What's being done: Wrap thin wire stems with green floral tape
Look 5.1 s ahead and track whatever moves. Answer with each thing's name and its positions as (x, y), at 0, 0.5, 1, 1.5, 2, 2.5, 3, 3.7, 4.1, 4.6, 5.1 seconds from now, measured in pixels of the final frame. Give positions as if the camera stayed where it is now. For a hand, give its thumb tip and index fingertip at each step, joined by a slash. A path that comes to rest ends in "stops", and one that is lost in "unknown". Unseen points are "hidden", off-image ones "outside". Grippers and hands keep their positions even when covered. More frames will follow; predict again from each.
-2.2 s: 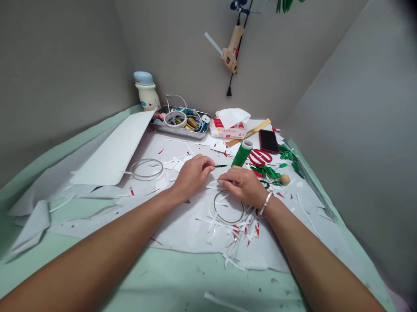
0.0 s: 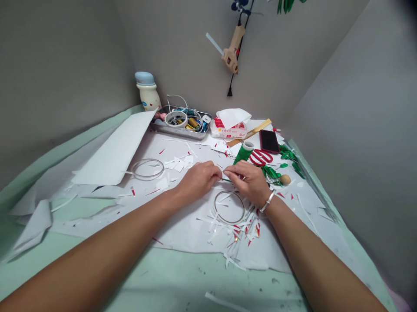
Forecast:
thin green-wrapped wire stem: (224, 179) (224, 177) (225, 180) (228, 182) (223, 179) (221, 173) (230, 181) (223, 167) (229, 173) (231, 180) (231, 181)
left hand: (217, 177)/(221, 180) (217, 176)/(220, 178) (217, 178)/(221, 180) (219, 179)/(222, 182) (216, 178)/(221, 180) (215, 172)/(217, 174) (219, 181)/(225, 182) (213, 169)/(216, 171) (219, 174)/(223, 175) (220, 179)/(225, 182) (221, 180)/(226, 182)
right hand: (227, 174)/(223, 176) (227, 174)/(222, 176) (228, 173)/(224, 176) (229, 173)/(225, 175) (226, 176)/(223, 179) (222, 181)/(219, 182) (231, 171)/(227, 173) (222, 182)/(218, 185) (229, 174)/(225, 175) (232, 169)/(228, 171) (231, 171)/(227, 173)

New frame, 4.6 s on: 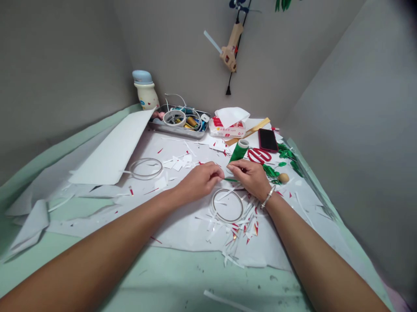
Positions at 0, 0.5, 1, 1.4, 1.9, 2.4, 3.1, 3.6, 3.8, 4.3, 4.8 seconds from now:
thin green-wrapped wire stem: (229, 179) (229, 180) (229, 180) (219, 173) (219, 170) (219, 167) (225, 180) (220, 175) (229, 179) (219, 176) (222, 166)
left hand: (218, 178)/(223, 181) (219, 179)/(223, 181) (219, 179)/(224, 182) (211, 173)/(215, 175) (210, 172)/(214, 173) (209, 169)/(213, 170) (216, 179)/(221, 181) (212, 175)/(217, 176) (219, 178)/(224, 180) (212, 176)/(217, 177) (214, 170)/(216, 170)
right hand: (230, 168)/(226, 170) (229, 170)/(225, 172) (230, 169)/(225, 171) (224, 175)/(221, 177) (222, 178)/(218, 179) (220, 181)/(216, 182) (228, 168)/(223, 170) (224, 172)/(220, 174) (227, 172)/(223, 174) (222, 176)/(218, 177) (224, 178)/(220, 180)

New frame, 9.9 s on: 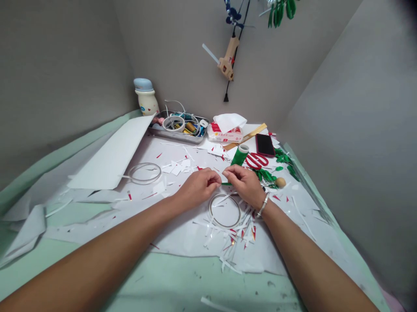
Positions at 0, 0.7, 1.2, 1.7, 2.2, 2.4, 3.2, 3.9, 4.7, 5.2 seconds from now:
thin green-wrapped wire stem: (225, 184) (228, 185) (217, 179) (226, 180) (221, 184) (227, 185) (218, 182) (219, 173) (218, 171) (228, 183)
left hand: (216, 185)/(220, 187) (220, 186)/(223, 189) (211, 180)/(214, 182) (217, 182)/(221, 183) (213, 184)/(217, 186) (217, 185)/(221, 187) (212, 183)/(217, 184) (210, 177)/(213, 177) (210, 175)/(212, 175) (218, 185)/(223, 186)
right hand: (226, 174)/(224, 177) (225, 174)/(223, 179) (220, 183)/(216, 184) (222, 181)/(220, 182) (222, 179)/(218, 180) (224, 176)/(221, 180) (221, 181)/(217, 182) (217, 188)/(214, 189) (217, 189)/(215, 191) (228, 175)/(225, 177)

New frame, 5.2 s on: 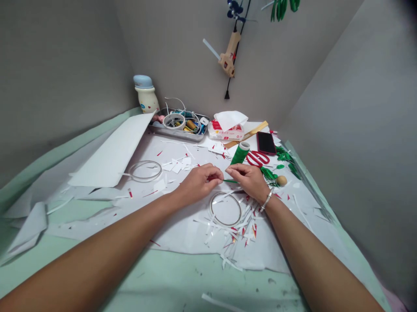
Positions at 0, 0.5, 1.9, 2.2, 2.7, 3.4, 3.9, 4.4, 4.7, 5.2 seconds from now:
thin green-wrapped wire stem: (229, 180) (218, 177) (223, 171) (217, 178) (224, 172) (228, 177) (223, 182) (220, 168) (224, 183) (222, 170)
left hand: (219, 182)/(223, 183) (212, 177)/(216, 178) (214, 173)/(216, 174) (211, 177)/(214, 179) (215, 174)/(218, 174) (219, 178)/(222, 180) (214, 181)/(219, 183) (212, 171)/(213, 172) (216, 183)/(219, 185) (214, 172)/(215, 172)
right hand: (229, 171)/(226, 174) (221, 180)/(217, 181) (222, 183)/(219, 186) (219, 183)/(215, 184) (222, 180)/(219, 182) (226, 175)/(223, 177) (225, 175)/(221, 176) (220, 187)/(217, 190) (226, 175)/(221, 176) (220, 187)/(217, 189)

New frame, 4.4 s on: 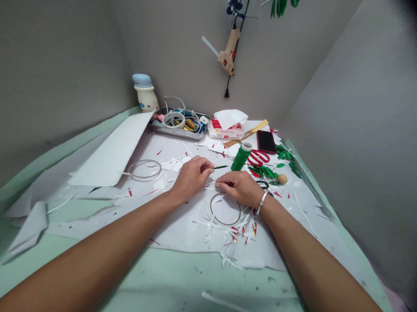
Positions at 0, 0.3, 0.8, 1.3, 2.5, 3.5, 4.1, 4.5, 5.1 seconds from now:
thin green-wrapped wire stem: (220, 167) (224, 182) (222, 169) (227, 183) (228, 178) (223, 169) (228, 178) (220, 170) (225, 170)
left hand: (211, 170)/(212, 171) (215, 181)/(219, 184) (213, 171)/(215, 171) (218, 183)/(222, 184) (217, 178)/(221, 180) (213, 172)/(215, 173) (217, 179)/(221, 180) (210, 172)/(214, 174) (215, 173)/(218, 173)
right hand: (219, 186)/(216, 189) (225, 174)/(221, 175) (219, 186)/(216, 188) (229, 169)/(225, 170) (226, 173)/(224, 176) (220, 184)/(218, 187) (228, 171)/(225, 174) (217, 186)/(216, 189) (223, 179)/(219, 180)

